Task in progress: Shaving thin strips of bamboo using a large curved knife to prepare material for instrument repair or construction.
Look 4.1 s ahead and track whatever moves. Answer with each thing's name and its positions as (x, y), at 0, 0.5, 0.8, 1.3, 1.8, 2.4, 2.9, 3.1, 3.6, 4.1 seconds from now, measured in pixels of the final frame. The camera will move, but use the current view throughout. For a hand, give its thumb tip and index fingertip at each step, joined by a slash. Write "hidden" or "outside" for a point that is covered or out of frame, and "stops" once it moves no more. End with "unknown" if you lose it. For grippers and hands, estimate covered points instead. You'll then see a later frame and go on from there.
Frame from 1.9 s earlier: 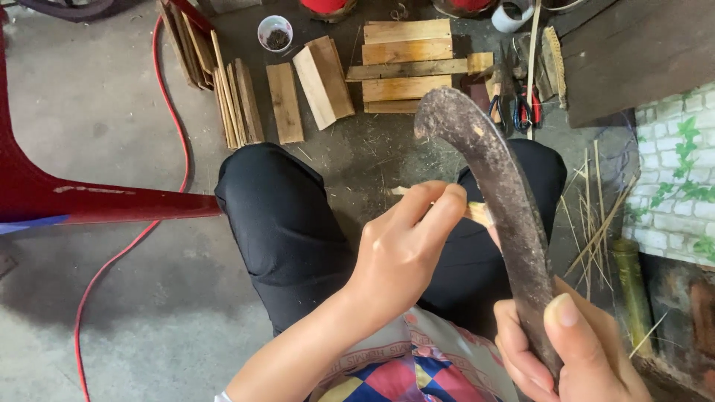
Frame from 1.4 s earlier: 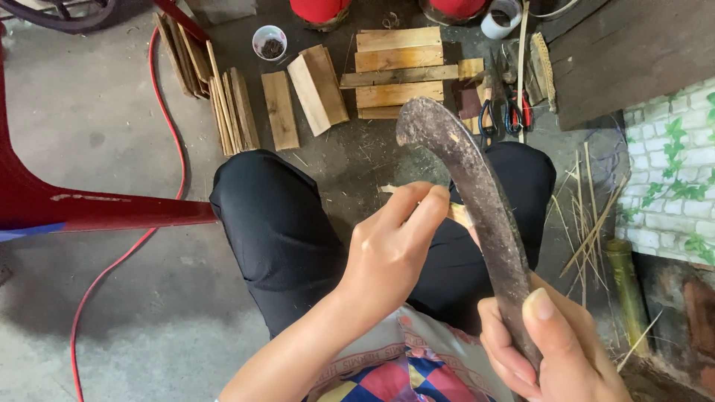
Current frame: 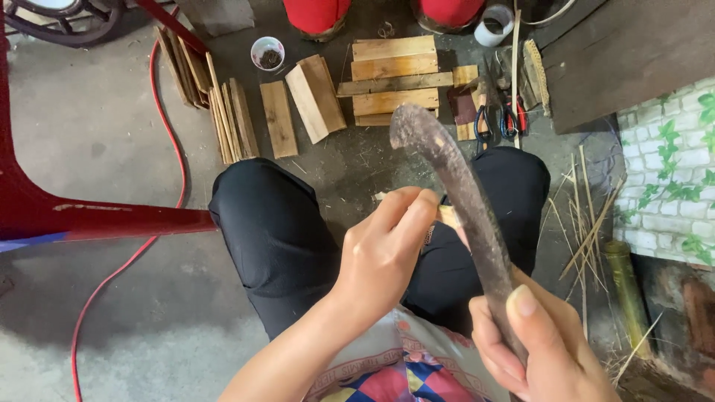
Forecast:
large curved knife: (484, 240) (482, 243) (479, 234) (474, 237) (492, 231) (475, 230) (454, 223) (457, 221) (458, 218) (451, 212)
long bamboo strip: (444, 213) (444, 220) (443, 207) (439, 213) (431, 202) (421, 199) (410, 197) (409, 186) (414, 174) (409, 163)
left hand: (425, 221)/(437, 196) (424, 222)/(435, 201) (424, 220)/(433, 195) (424, 215)/(430, 194) (422, 219)/(414, 172) (398, 207)/(407, 188) (404, 214)/(391, 164) (391, 203)/(389, 178) (390, 200)/(382, 182) (376, 195)/(368, 183)
right hand: (514, 294)/(460, 234) (506, 289)/(454, 240) (507, 289)/(455, 237) (511, 285)/(454, 232) (518, 273)/(461, 222) (514, 276)/(452, 234) (478, 248)/(459, 296) (481, 236)/(462, 290) (476, 220)/(469, 278) (465, 206)/(450, 244)

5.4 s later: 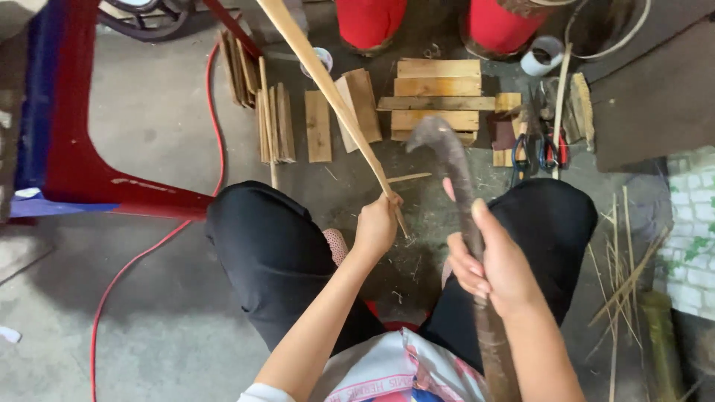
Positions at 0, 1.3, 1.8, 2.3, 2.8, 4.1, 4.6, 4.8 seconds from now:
large curved knife: (471, 229) (494, 221) (491, 230) (498, 242) (491, 240) (381, 291) (368, 309) (362, 313)
long bamboo strip: (333, 98) (305, 87) (277, 104) (429, 221) (423, 233) (421, 147) (418, 164) (459, 186)
left hand: (393, 202)/(397, 209) (331, 220)/(346, 209) (381, 221)/(390, 209) (478, 225)/(487, 225) (435, 306)/(442, 293) (356, 290)/(371, 282) (353, 300)/(370, 285) (346, 310)/(363, 304)
right hand: (481, 204)/(443, 184) (493, 225)/(449, 212) (479, 250)/(448, 218) (478, 278)/(465, 221) (479, 247)/(462, 217) (399, 328)/(376, 307) (390, 349)/(377, 334) (379, 366)/(384, 336)

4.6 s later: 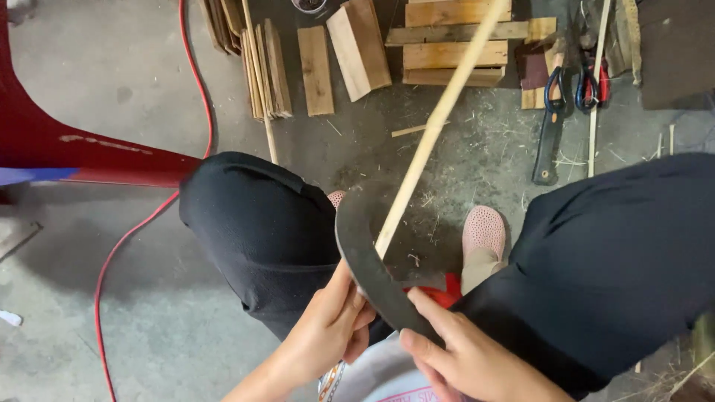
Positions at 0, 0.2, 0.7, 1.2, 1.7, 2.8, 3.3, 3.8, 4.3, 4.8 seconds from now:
large curved knife: (380, 288) (374, 292) (359, 301) (385, 264) (368, 277) (384, 263) (353, 299) (355, 288) (372, 269) (359, 291)
long bamboo strip: (439, 117) (490, 143) (490, 171) (473, 162) (472, 164) (448, 123) (471, 174) (449, 162) (451, 165) (464, 161)
left hand: (364, 281)/(382, 263) (356, 292)/(375, 284) (332, 334)/(356, 287) (331, 324)/(352, 301) (337, 310)/(349, 286) (382, 271)/(398, 261) (361, 322)/(367, 325) (355, 304)/(362, 312) (355, 298)/(364, 299) (357, 300)/(365, 310)
right hand: (407, 333)/(391, 313) (394, 350)/(398, 316) (372, 370)/(395, 316) (383, 336)/(407, 301) (383, 336)/(406, 291) (406, 313)/(408, 250) (381, 349)/(385, 309) (387, 340)/(395, 306) (395, 328)/(407, 291) (393, 338)/(395, 309)

